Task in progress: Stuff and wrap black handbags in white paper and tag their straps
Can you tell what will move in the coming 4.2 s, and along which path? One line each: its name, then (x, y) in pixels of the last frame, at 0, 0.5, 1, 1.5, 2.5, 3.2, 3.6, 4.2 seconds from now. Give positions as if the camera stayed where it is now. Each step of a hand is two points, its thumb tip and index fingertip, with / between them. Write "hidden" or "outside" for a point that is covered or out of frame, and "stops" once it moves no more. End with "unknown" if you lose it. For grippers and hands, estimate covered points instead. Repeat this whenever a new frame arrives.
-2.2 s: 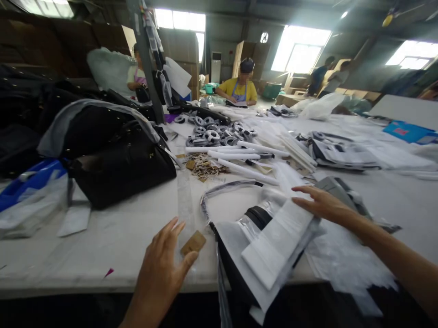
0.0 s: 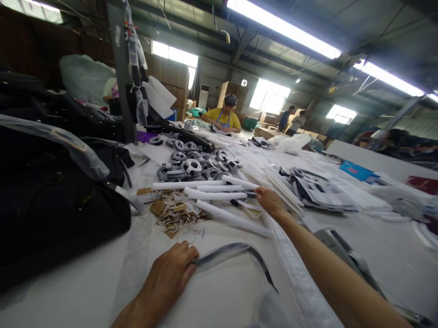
black handbag wrapped in white paper: (264, 317) (264, 317) outside outside outside outside outside outside
coiled strap in plastic wrap: (252, 192) (261, 185) (217, 284) (195, 305) (202, 285) (200, 278) stops
left hand: (189, 265)/(195, 264) (190, 265)/(195, 267) (192, 262)/(196, 263) (189, 260)/(195, 261) (195, 267)/(191, 260) (194, 267)/(190, 261) (191, 260)/(193, 256) (189, 260)/(193, 256)
right hand: (257, 196)/(254, 195) (263, 196)/(262, 189) (235, 269)/(226, 262) (199, 277)/(190, 274) (207, 268)/(200, 250) (209, 263)/(204, 256) (239, 220)/(236, 221) (259, 205)/(258, 206)

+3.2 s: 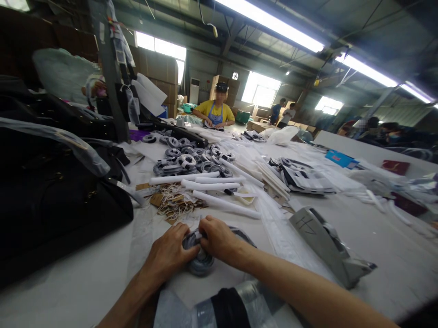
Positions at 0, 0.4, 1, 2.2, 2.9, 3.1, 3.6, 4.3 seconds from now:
black handbag wrapped in white paper: (224, 310) (230, 304) (233, 299) (238, 322) (230, 320) (229, 321) (230, 319) (227, 309)
narrow brown strip: hidden hidden hidden (202, 265) (201, 264) (200, 275) (183, 228) (192, 224)
left hand: (193, 245)/(189, 241) (190, 241)/(192, 237) (188, 241)/(192, 237) (194, 239)/(196, 234) (194, 233)/(195, 234) (194, 236)/(196, 234) (189, 230)/(183, 235) (189, 227)/(189, 233)
right hand: (206, 242)/(201, 237) (231, 205)/(228, 207) (249, 192)/(248, 193) (203, 239)/(196, 242) (199, 241)/(193, 244) (199, 251)/(191, 253) (197, 251)/(191, 257) (191, 234)/(197, 231)

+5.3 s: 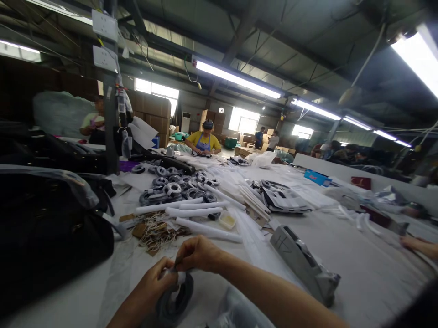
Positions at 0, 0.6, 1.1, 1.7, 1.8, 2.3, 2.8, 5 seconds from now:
black handbag wrapped in white paper: (236, 316) (236, 316) (236, 316) (236, 316) (236, 316) (236, 316) outside outside
coiled strap in plastic wrap: (175, 295) (168, 292) (163, 289) (168, 294) (168, 295) (168, 295) (166, 299) (166, 287)
narrow brown strip: hidden (172, 275) (167, 252) hidden hidden hidden hidden hidden
left hand: (179, 273)/(177, 274) (172, 261)/(170, 266) (168, 261)/(168, 259) (174, 265)/(170, 269) (176, 264)/(170, 268) (176, 267)/(171, 265) (167, 272)/(167, 263) (170, 265)/(163, 263)
right hand: (174, 274)/(178, 264) (168, 279)/(170, 265) (166, 276)/(170, 276) (170, 278)/(176, 259) (173, 277)/(177, 262) (167, 267)/(175, 262) (172, 271)/(167, 272) (332, 279)/(334, 283)

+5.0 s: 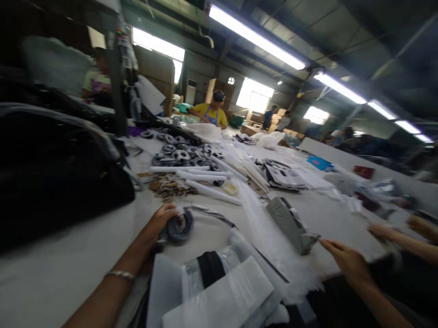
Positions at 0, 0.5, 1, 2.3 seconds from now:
black handbag wrapped in white paper: (216, 287) (205, 280) (207, 279) (209, 307)
right hand: (311, 232)/(311, 235) (175, 215)/(186, 207) (174, 215)/(187, 214) outside

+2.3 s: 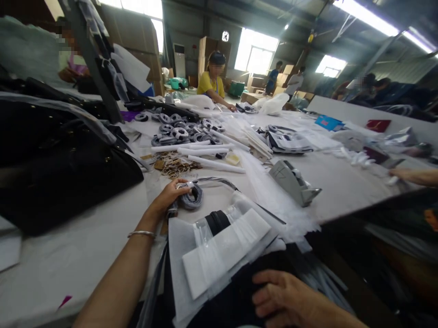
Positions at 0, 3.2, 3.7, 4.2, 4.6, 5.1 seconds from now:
black handbag with gold clasp: (68, 178) (68, 178) (88, 172) (187, 215) (190, 214) (205, 234)
left hand: (192, 188)/(186, 183) outside outside unknown

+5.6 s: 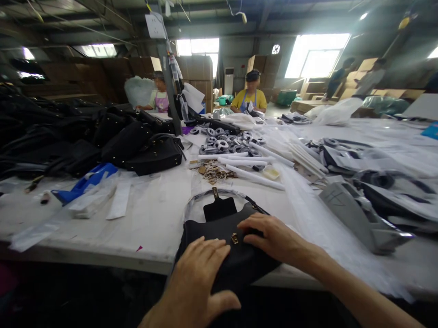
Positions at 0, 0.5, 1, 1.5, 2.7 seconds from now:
black handbag with gold clasp: (229, 246) (232, 245) (239, 234) (235, 227) (236, 220)
left hand: (232, 282)/(231, 244) (223, 275)/(229, 242) (217, 242)/(223, 218) (226, 243)/(226, 234) (241, 248)/(236, 210)
right hand: (245, 242)/(235, 233) (234, 237)/(228, 238) (237, 218)/(230, 220) (252, 247)/(241, 231) (239, 239)/(232, 213)

